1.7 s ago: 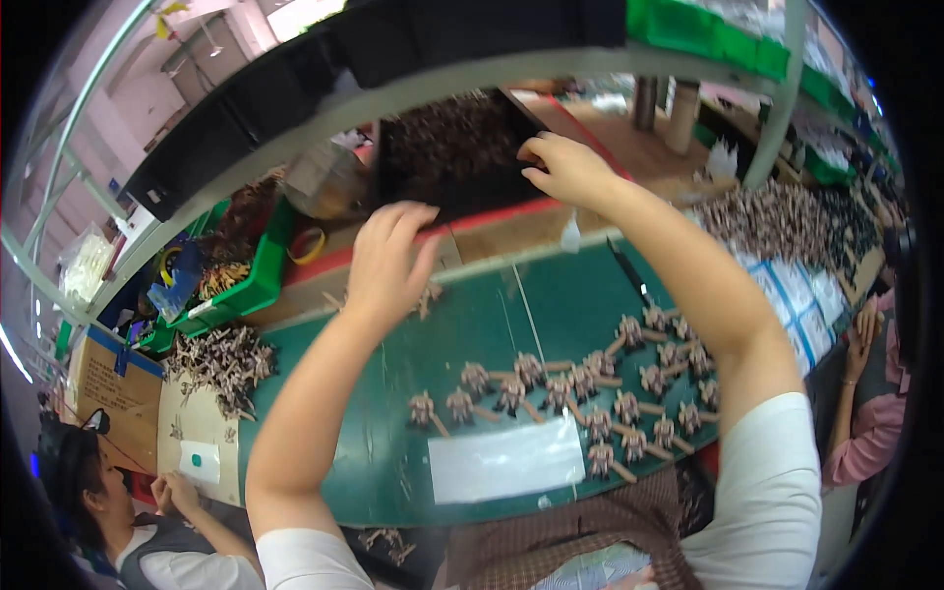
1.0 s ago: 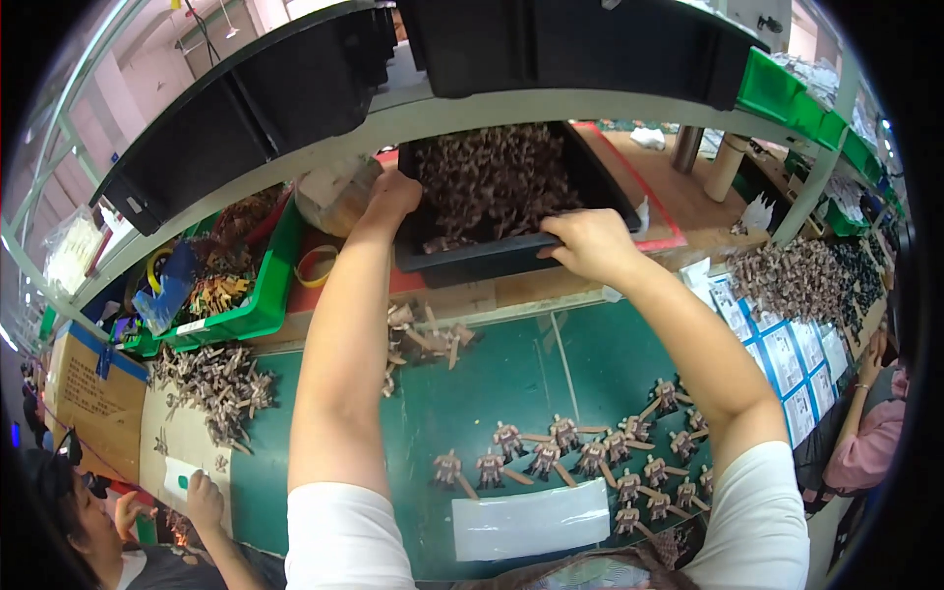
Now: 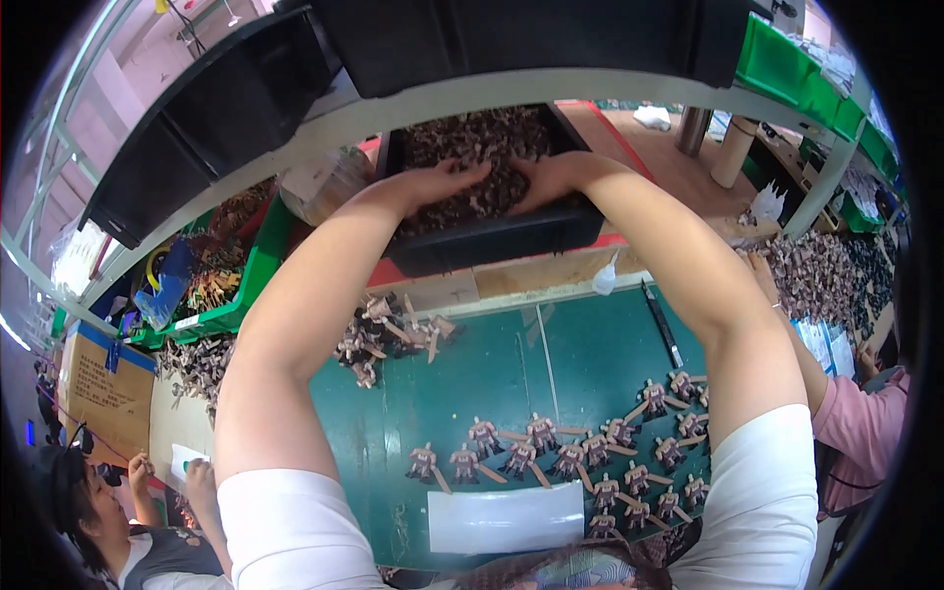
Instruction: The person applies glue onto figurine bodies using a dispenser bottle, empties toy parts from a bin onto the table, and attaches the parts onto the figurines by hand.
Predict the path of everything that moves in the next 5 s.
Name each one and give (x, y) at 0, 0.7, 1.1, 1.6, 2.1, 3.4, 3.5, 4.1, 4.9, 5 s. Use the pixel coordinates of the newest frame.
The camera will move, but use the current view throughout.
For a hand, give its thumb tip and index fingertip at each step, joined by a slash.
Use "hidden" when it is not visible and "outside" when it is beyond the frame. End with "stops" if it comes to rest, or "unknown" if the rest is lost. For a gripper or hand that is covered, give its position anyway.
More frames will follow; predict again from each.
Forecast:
bunch of small toy parts: (484, 184) (485, 187) (491, 149) (513, 178) (563, 232) (563, 323) stops
left hand: (497, 164)/(452, 159) (509, 173)/(484, 152) (502, 134)/(477, 106) (531, 142)/(510, 140) (579, 235)/(537, 181) (479, 546)/(475, 541) (468, 535)/(464, 527) (456, 486)/(453, 461) (379, 505)/(370, 491) (431, 498)/(423, 484)
right hand: (511, 224)/(508, 163) (498, 216)/(505, 155) (507, 192)/(498, 138) (520, 204)/(516, 180) (567, 295)/(594, 184) outside outside outside outside outside

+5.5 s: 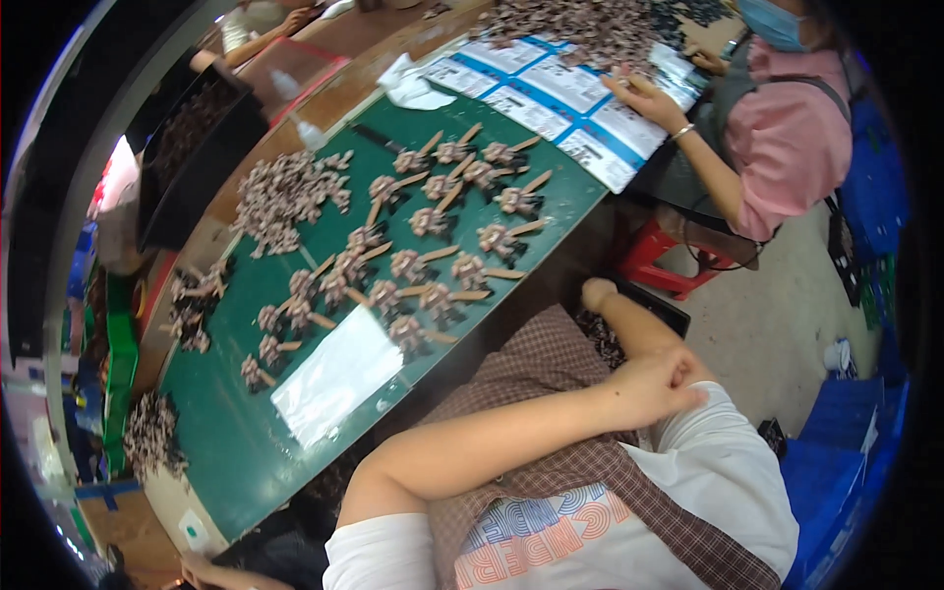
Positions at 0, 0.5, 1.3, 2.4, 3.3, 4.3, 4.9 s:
figurine body with sword: (252, 373) (252, 373) (252, 373) (252, 373) (257, 373) (363, 433) (397, 416)
small pale figure attachment: hidden hidden hidden (388, 422) (299, 383) (401, 402) (424, 432)
left hand: (692, 394)/(681, 371) (664, 334)/(651, 340) (585, 391)/(588, 373) (396, 431)/(374, 406) (272, 393)/(247, 356) (393, 474)/(363, 398) (439, 464)/(393, 385)
right hand: (581, 301)/(583, 297) (589, 345)/(590, 339) (592, 334)/(592, 326) (399, 426)/(383, 413) (324, 384)/(321, 377) (417, 405)/(400, 390) (451, 429)/(430, 419)

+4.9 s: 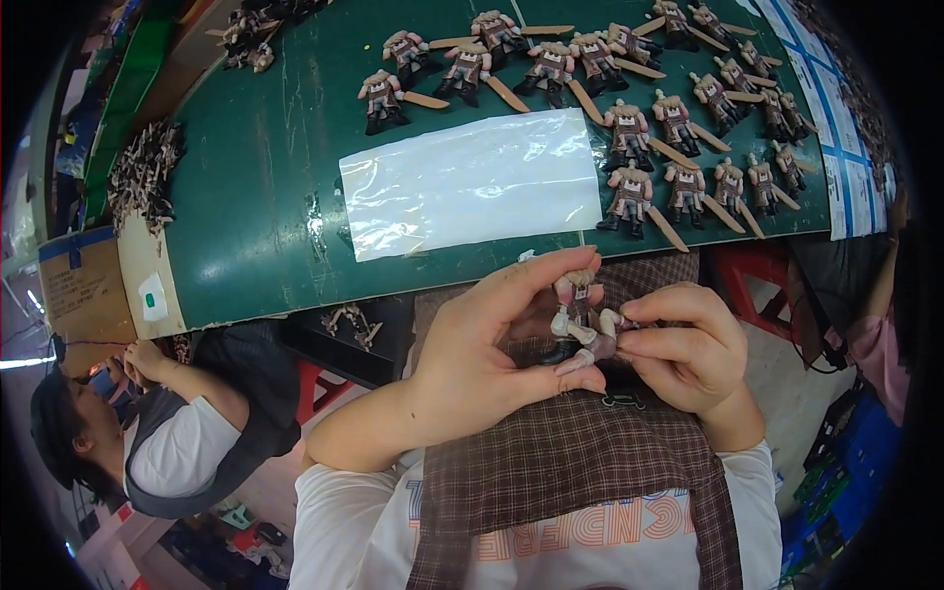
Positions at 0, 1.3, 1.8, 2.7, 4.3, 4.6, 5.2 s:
figurine body with sword: (577, 299) (551, 303) (542, 300) (366, 322) hidden hidden hidden
figurine body with sword: (382, 99) (382, 99) (382, 99) (382, 99) (382, 99) (385, 91) (305, 245)
small pale figure attachment: (590, 338) (552, 320) (539, 308) (374, 324) hidden hidden hidden
small pale figure attachment: hidden hidden hidden hidden (626, 154) (595, 187) (427, 165)
left hand: (592, 397)/(585, 248) (519, 301)/(544, 250) (513, 293)/(540, 254) (361, 313)/(368, 299) (325, 199)/(315, 165) (376, 118)/(382, 61) (317, 296)/(303, 203)
right hand: (618, 351)/(626, 335) (589, 340)/(582, 310) (559, 336)/(572, 296) (517, 375)/(486, 321) (645, 197)/(641, 187) (617, 226)/(624, 210) (476, 186)/(477, 173)

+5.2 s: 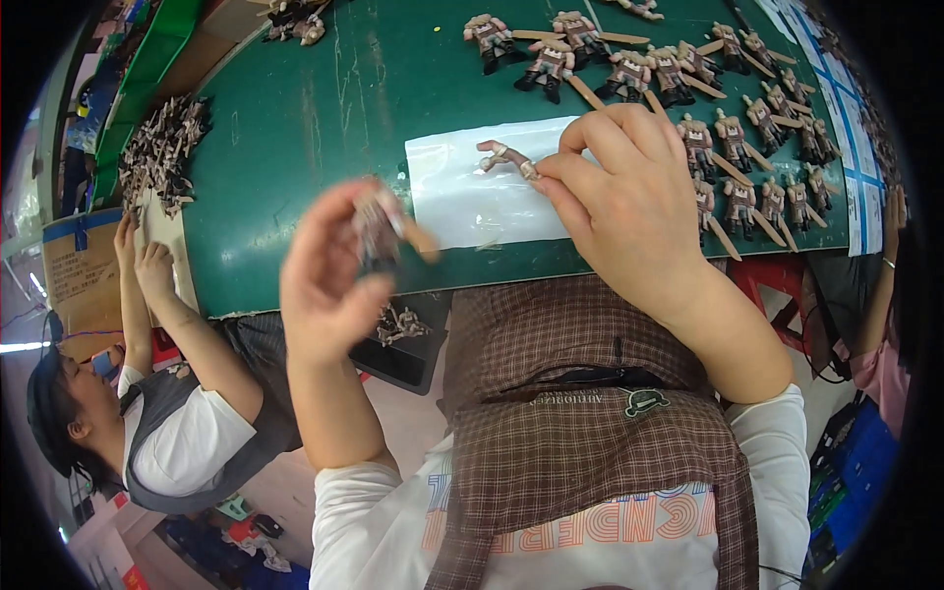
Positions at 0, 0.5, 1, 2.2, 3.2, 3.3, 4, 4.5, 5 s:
figurine body with sword: (378, 230) (540, 321) (622, 313) (613, 296) (554, 317) (504, 324) (377, 310) hidden hidden
small pale figure attachment: (507, 156) (543, 147) (642, 363) (620, 327) (557, 326) (507, 330) (383, 314) hidden hidden
small pale figure attachment: hidden hidden hidden hidden hidden hidden hidden (617, 310) (657, 239)
left hand: (390, 289)/(368, 184) (546, 389)/(550, 264) (631, 398)/(635, 260) (596, 320)/(606, 247) (537, 313)/(563, 275) (473, 320)/(509, 284) (368, 304)/(376, 290) (585, 384)/(565, 295) (618, 231)/(617, 117)
right hand: (557, 184)/(560, 170) (586, 188)/(588, 179) (669, 367)/(675, 352) (661, 348)/(660, 320) (589, 378)/(583, 304) (603, 334)/(599, 251) (672, 4)/outside (644, 325)/(641, 279) (676, 270)/(693, 237)

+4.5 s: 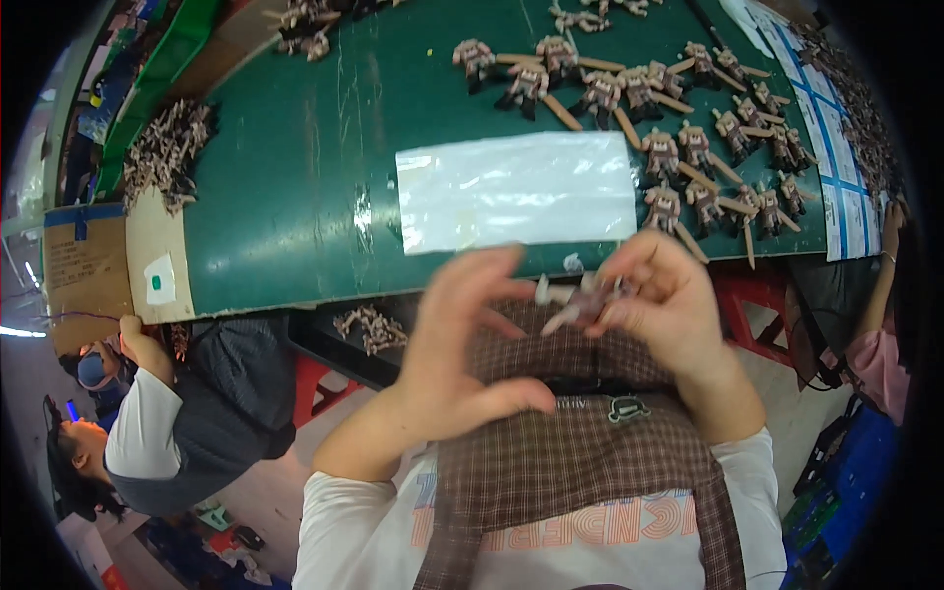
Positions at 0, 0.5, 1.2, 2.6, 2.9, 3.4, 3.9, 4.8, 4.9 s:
figurine body with sword: (475, 60) (475, 60) (362, 103) (594, 281) (592, 279) (593, 269) (585, 270) (581, 285) (581, 285)
small pale figure attachment: (581, 301) (618, 238) (492, 172) (606, 326) (604, 321) (592, 307) (583, 298) stops
left hand: (552, 367)/(531, 285) (581, 232)/(576, 131) (370, 121)/(361, 82) (596, 354)/(594, 241) (596, 356)/(593, 238) (573, 282)/(583, 235) (561, 282)/(572, 236) (556, 284)/(570, 251) (556, 285)/(569, 253)
right hand: (606, 314)/(603, 273) (639, 268)/(650, 234) (530, 205)/(540, 194) (639, 337)/(637, 314) (637, 333)/(634, 310) (632, 327)/(631, 300) (612, 320)/(617, 274) (600, 317)/(606, 270) (600, 317)/(607, 272)

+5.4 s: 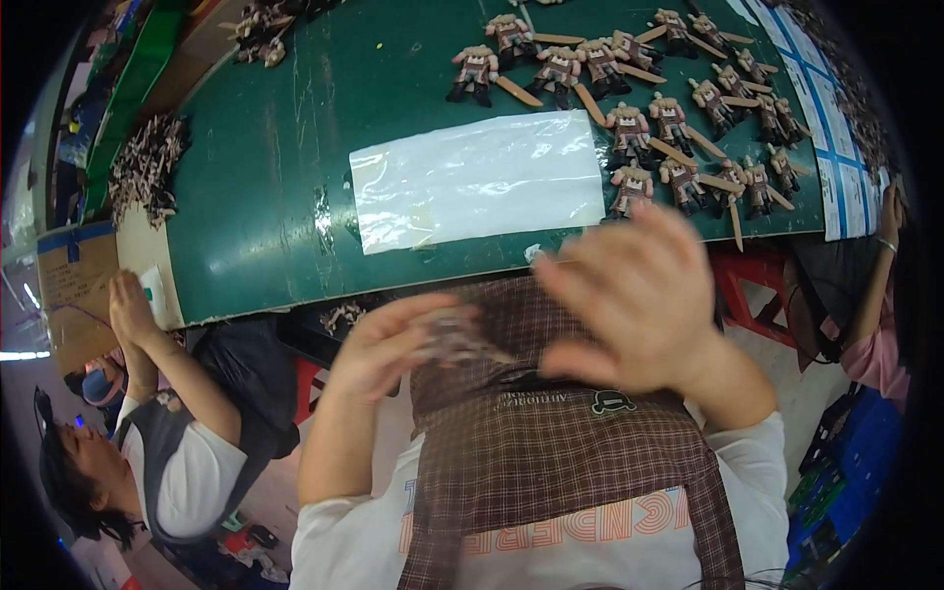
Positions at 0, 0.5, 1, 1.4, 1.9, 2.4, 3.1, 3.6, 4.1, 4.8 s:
figurine body with sword: (450, 339) (370, 327) hidden hidden hidden hidden hidden hidden hidden hidden
figurine body with sword: (475, 72) (475, 72) (475, 72) (467, 70) (368, 260) (434, 343) (509, 287) (553, 300) (553, 310) (520, 291)
small pale figure attachment: (453, 347) (374, 330) hidden hidden hidden hidden hidden hidden hidden hidden
small pale figure attachment: hidden hidden (553, 294) (636, 227) (499, 188) (432, 165) (573, 323) (574, 335) (574, 349) (526, 305)
left hand: (423, 325)/(447, 296) (378, 340)/(372, 316) (550, 315)/(554, 264) (468, 110)/(462, 35) (394, 334)/(356, 213) (460, 401)/(444, 302) (532, 357)/(508, 222) (575, 379)/(554, 240) (558, 400)/(560, 258) (496, 286)/(525, 240)
right hand: (561, 312)/(563, 252) (556, 3)/outside (580, 321)/(582, 287) (651, 265)/(658, 238) (553, 216)/(554, 196) (478, 183)/(476, 169) (605, 314)/(603, 290) (611, 339)/(606, 320) (610, 351)/(602, 329) (563, 335)/(565, 301)

